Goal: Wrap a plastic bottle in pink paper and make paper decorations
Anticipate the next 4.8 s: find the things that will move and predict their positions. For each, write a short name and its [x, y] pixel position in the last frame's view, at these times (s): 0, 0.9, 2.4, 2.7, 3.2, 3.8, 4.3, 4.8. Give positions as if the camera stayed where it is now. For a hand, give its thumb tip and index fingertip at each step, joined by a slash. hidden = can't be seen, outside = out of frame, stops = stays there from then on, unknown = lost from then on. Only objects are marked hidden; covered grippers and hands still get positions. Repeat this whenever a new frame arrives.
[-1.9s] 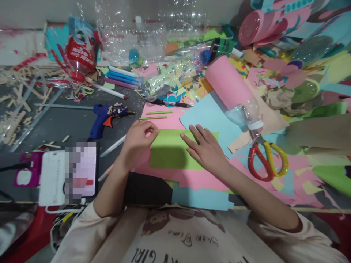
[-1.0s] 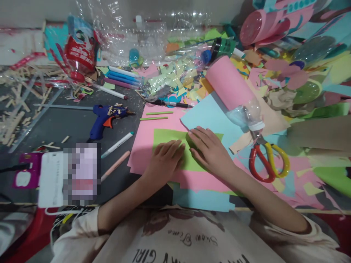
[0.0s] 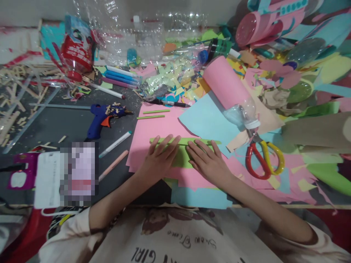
green paper sheet: [184, 152] [183, 140] [182, 141] [182, 141] [182, 141] [181, 141] [184, 140] [184, 140]
left hand: [174, 155]/[180, 145] [175, 148]/[176, 139] [178, 150]/[175, 132] [178, 151]/[176, 132] [177, 150]/[178, 132] [173, 147]/[173, 132] [159, 146]/[160, 132] [167, 145]/[164, 134]
right hand: [191, 159]/[183, 148] [189, 151]/[184, 133] [191, 149]/[184, 139] [191, 149]/[184, 139] [189, 148]/[184, 139] [192, 139]/[185, 128] [210, 140]/[211, 127] [208, 131]/[199, 126]

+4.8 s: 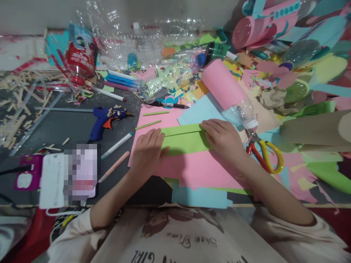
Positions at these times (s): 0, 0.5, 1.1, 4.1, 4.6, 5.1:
green paper sheet: [184, 140] [191, 144] [170, 104] [159, 95] stops
red and yellow scissors: [259, 147] [259, 147] [255, 146] hidden [211, 166] [209, 165]
left hand: [168, 146]/[164, 135] [168, 137]/[172, 141] [162, 125]/[165, 124] [160, 124]/[161, 118] stops
right hand: [207, 132]/[198, 126] [215, 132]/[211, 117] [258, 162]/[261, 143] unknown

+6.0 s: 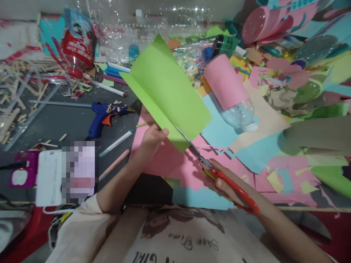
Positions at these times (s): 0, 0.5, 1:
green paper sheet: [166, 93] [174, 98] [177, 101]

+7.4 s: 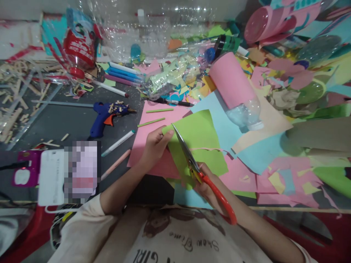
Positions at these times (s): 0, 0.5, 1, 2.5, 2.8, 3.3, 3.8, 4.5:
green paper sheet: [200, 142] [195, 155] stops
green paper strip: [178, 159] [175, 154] [178, 174] [179, 172] [187, 165] [213, 128] [206, 128] [204, 136]
red and yellow scissors: hidden [224, 161] [231, 149] [224, 140] [231, 142] stops
left hand: [177, 129]/[173, 139] [169, 127]/[168, 130] [184, 148]/[190, 147] [178, 143]/[188, 135] [178, 136]/[189, 135] [189, 144]/[188, 131] [171, 127]/[170, 127] [187, 143]/[185, 129]

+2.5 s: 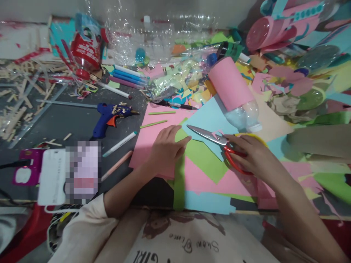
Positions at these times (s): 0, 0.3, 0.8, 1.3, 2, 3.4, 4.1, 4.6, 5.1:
green paper strip: [180, 174] [189, 168] [215, 131] [209, 131] [206, 139] [201, 140] stops
red and yellow scissors: [226, 143] [234, 146] stops
left hand: [180, 145]/[190, 138] [180, 138]/[191, 137] [191, 147]/[190, 134] [174, 129]/[173, 129] [189, 146]/[187, 131] [185, 138]/[183, 136] [185, 137]/[183, 133] [185, 137]/[184, 134] [179, 134]/[177, 127]
right hand: [230, 150]/[222, 138] [216, 150]/[209, 149] [213, 124]/[204, 131] [196, 131]/[194, 147] [181, 145]/[179, 147] [194, 133]/[195, 136] [195, 133]/[197, 138] stops

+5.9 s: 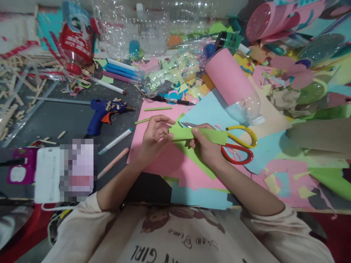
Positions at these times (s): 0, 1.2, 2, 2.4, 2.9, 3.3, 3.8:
green paper strip: [199, 134] [173, 141] [176, 135] stops
left hand: [178, 134]/[171, 123] [183, 139]/[176, 142] [173, 134]/[176, 126] [180, 135]/[177, 131] [181, 135]/[178, 131] [182, 135]/[179, 132] [180, 132]/[177, 130]
right hand: [192, 127]/[194, 132] [180, 139]/[182, 140] [186, 135]/[189, 140] [188, 134]/[189, 137] [189, 133]/[193, 139] stops

